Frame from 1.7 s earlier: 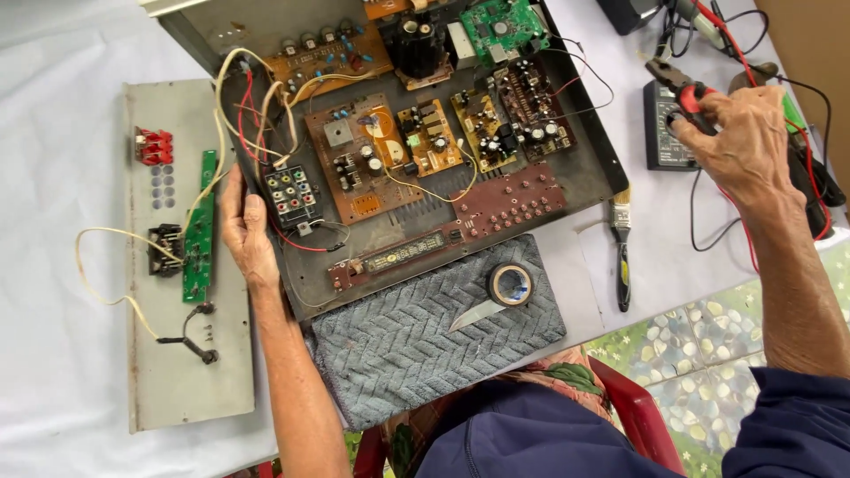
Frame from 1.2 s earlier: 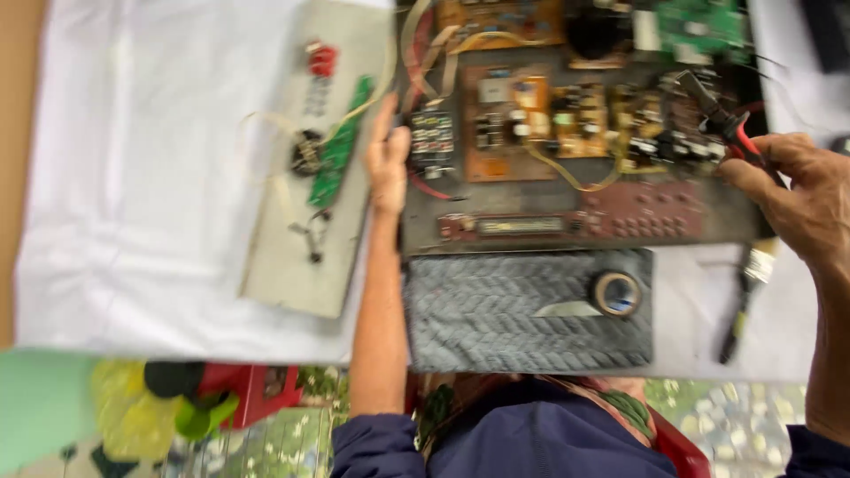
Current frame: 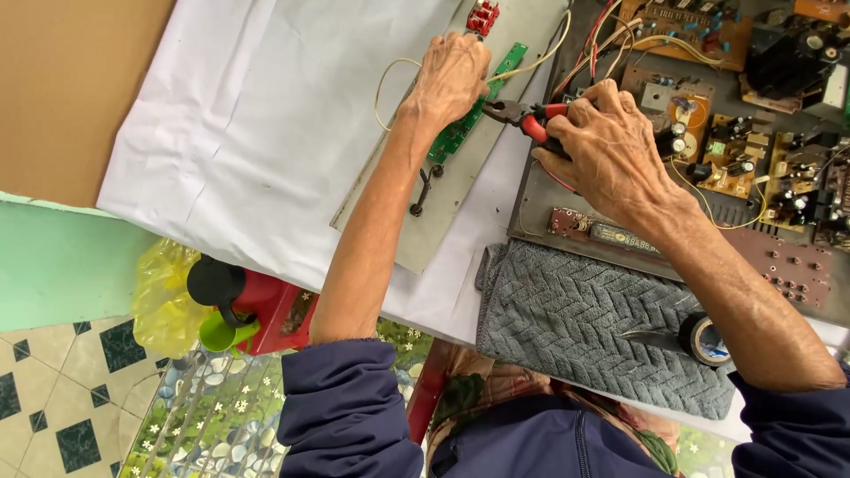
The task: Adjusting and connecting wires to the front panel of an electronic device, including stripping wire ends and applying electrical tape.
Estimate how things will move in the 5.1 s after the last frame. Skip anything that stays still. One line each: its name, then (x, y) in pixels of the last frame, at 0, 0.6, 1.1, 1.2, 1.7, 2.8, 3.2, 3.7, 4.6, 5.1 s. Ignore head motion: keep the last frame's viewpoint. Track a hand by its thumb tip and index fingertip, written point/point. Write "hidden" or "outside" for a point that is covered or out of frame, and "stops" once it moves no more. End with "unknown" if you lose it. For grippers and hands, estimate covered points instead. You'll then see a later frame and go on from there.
red and black pliers: (534, 122) (506, 109) (502, 114) (502, 114) (501, 111) (497, 108) (491, 113) (487, 105) (517, 105) (493, 108)
long cream wire: (531, 66) (472, 41) (460, 35) (459, 36) (463, 41) (463, 41) (463, 41) (500, 26) (446, 24) (446, 24)
left hand: (485, 87)/(478, 78) (456, 78)/(453, 80) (454, 74)/(448, 82) (454, 74)/(447, 82) (452, 100)/(455, 67) (446, 130)/(454, 87) stops
right hand: (537, 155)/(559, 140) (504, 140)/(525, 124) (497, 143)/(520, 131) (496, 142)/(520, 130) (500, 139)/(525, 125) (500, 134)/(524, 123) (498, 131)/(524, 132) (493, 114)/(511, 130) (519, 137)/(538, 115) (505, 138)/(529, 121)

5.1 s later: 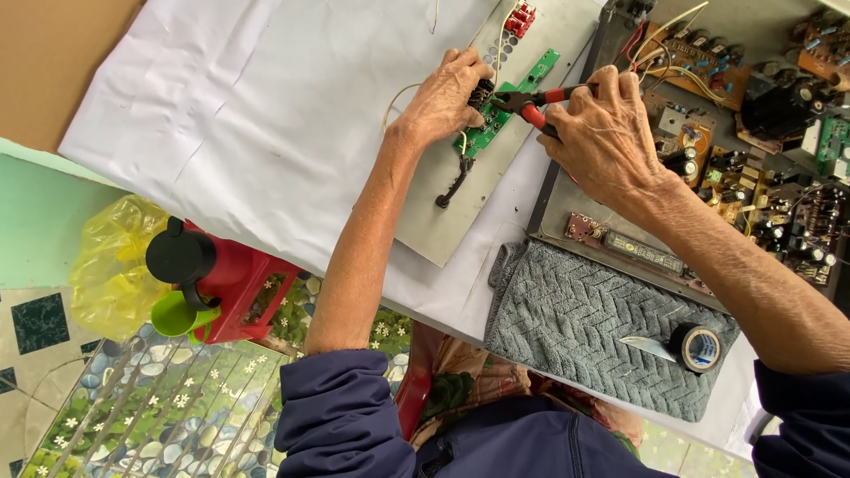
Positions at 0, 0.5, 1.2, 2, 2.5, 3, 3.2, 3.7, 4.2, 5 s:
long cream wire: (505, 20) (505, 20) (505, 20) outside outside outside outside outside (524, 21) (520, 28)
left hand: (481, 125)/(491, 81) (479, 125)/(489, 86) (478, 122)/(507, 72) (482, 126)/(501, 84) (475, 130)/(494, 78) (479, 127)/(492, 83) (483, 128)/(493, 84) (480, 127)/(488, 83) (478, 125)/(482, 93) (503, 80)/(496, 82)
right hand: (545, 139)/(570, 126) (571, 113)/(574, 106) (546, 131)/(559, 115) (549, 138)/(558, 131) (533, 135)/(564, 103) (538, 144)/(568, 102) (538, 139)/(568, 101) (541, 142)/(568, 107) (532, 137)/(571, 107) (542, 129)/(558, 112)

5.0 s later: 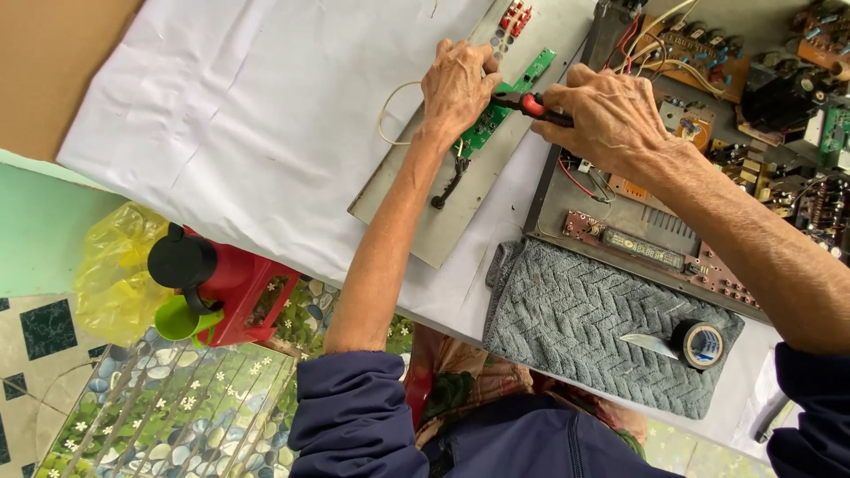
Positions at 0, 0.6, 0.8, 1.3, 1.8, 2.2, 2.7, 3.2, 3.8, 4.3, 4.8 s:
red and black pliers: (531, 105) (542, 99) (529, 98) (518, 99) (517, 94) (515, 92) (523, 98) (527, 105) (528, 108) (660, 119) outside
long cream wire: (509, 24) (492, 30) (491, 32) (491, 26) (514, 31) (532, 35) (557, 41) (561, 49) (564, 39) (588, 93) (826, 275)
left hand: (495, 77)/(487, 79) (489, 77)/(474, 83) (491, 64)/(476, 79) (487, 67)/(481, 72) (495, 68)/(484, 73) (465, 82)/(494, 76) (470, 124)/(475, 97) (474, 127)/(485, 85) (475, 122)/(490, 84) (489, 86)/(506, 56) (681, 293)/(698, 306)
right hand: (534, 126)/(551, 108) (546, 136)/(567, 109) (564, 120)/(569, 106) (546, 115)/(550, 88) (560, 110)/(555, 84) (557, 106)/(551, 80) (541, 113)/(547, 97) (539, 123)/(546, 108) (544, 103)/(560, 131) (695, 140)/(685, 183) outside

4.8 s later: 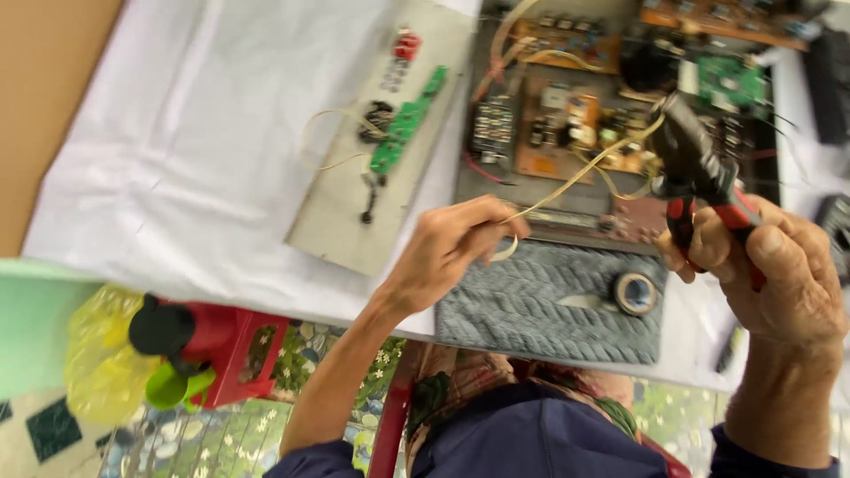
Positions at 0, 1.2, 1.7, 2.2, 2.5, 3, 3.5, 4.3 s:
long cream wire: (564, 186) (568, 336) (580, 337) (675, 291) (666, 283) (659, 283) stops
looped cream wire with black end: (304, 133) (304, 133) (304, 133) (283, 140) (287, 111) (332, 90) (337, 107) (328, 116)
left hand: (483, 236)/(503, 242) (534, 357)/(546, 357) (564, 339)/(569, 325) (303, 181)/(304, 154) (303, 155)/(319, 142) (323, 128)/(324, 101) (322, 131)/(332, 116) (317, 163)/(326, 179)

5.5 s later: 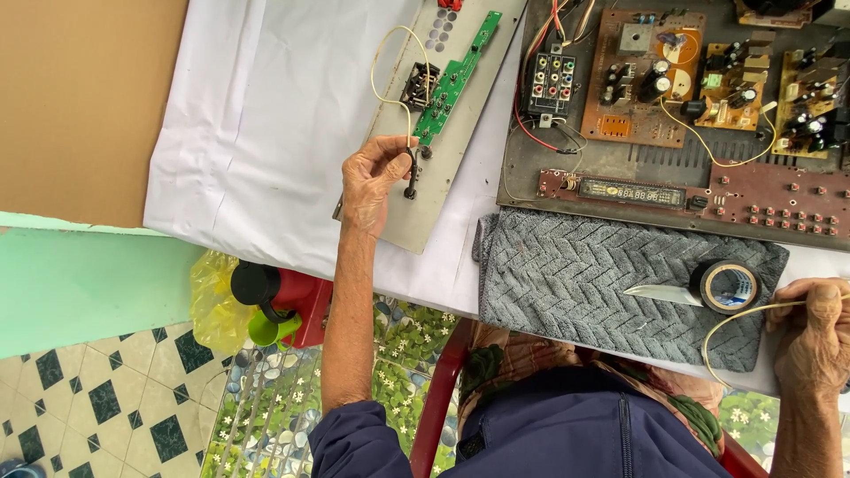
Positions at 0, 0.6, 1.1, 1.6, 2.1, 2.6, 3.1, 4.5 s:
looped cream wire with black end: (373, 69) (364, 61) (366, 58) (368, 63) (359, 58) (366, 61) (397, 63) (386, 39)
left hand: (410, 157)/(411, 142) (413, 159)/(415, 139) (415, 158)/(420, 138) (413, 150)/(421, 148) (421, 149)/(424, 156) (404, 127)/(396, 100) (390, 104)/(388, 93) (374, 117)/(386, 98)
right hand: (827, 286)/(789, 298) (826, 284)/(790, 298) (824, 285)/(788, 296) (823, 284)/(784, 296) (821, 284)/(783, 296) (816, 278)/(779, 293) (811, 274)/(770, 290) (805, 274)/(765, 288)

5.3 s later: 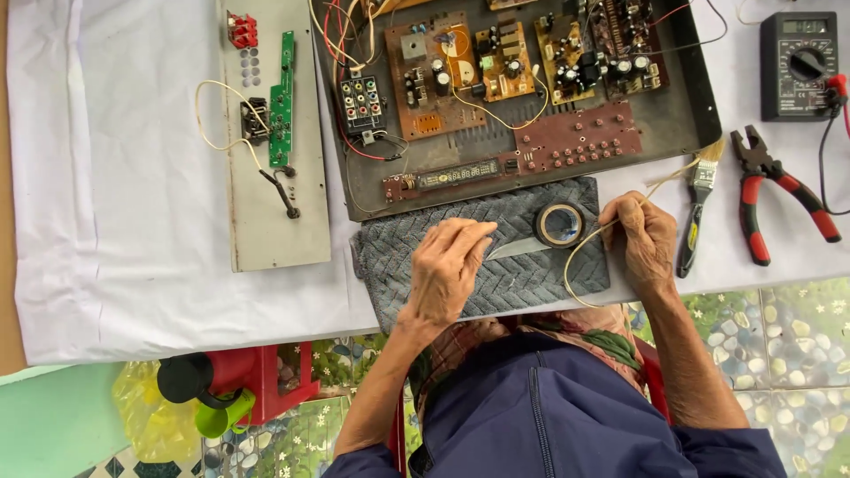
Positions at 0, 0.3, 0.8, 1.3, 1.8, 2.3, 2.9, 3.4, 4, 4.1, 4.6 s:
long cream wire: (611, 223) (578, 249) (469, 229) (453, 231) stops
black electrical tape roll: (559, 224) (559, 224) (619, 212) outside outside (752, 39) (776, 34) stops
black multimeter: (800, 66) (800, 66) (800, 66) (800, 66) (800, 66) (800, 66) (800, 66) (803, 53) (774, 70) (769, 73) (810, 63)
left hand: (493, 243)/(500, 235) (547, 265)/(553, 255) (449, 240)/(465, 235) (450, 239)/(464, 231) stops
right hand: (625, 198)/(601, 222) (577, 235)/(563, 243) (622, 236)/(625, 224) outside (819, 96)/(849, 81) (738, 60)/(751, 44) (725, 65)/outside (757, 88)/outside (719, 98)/(761, 12) (716, 99)/(759, 8) (762, 63)/outside

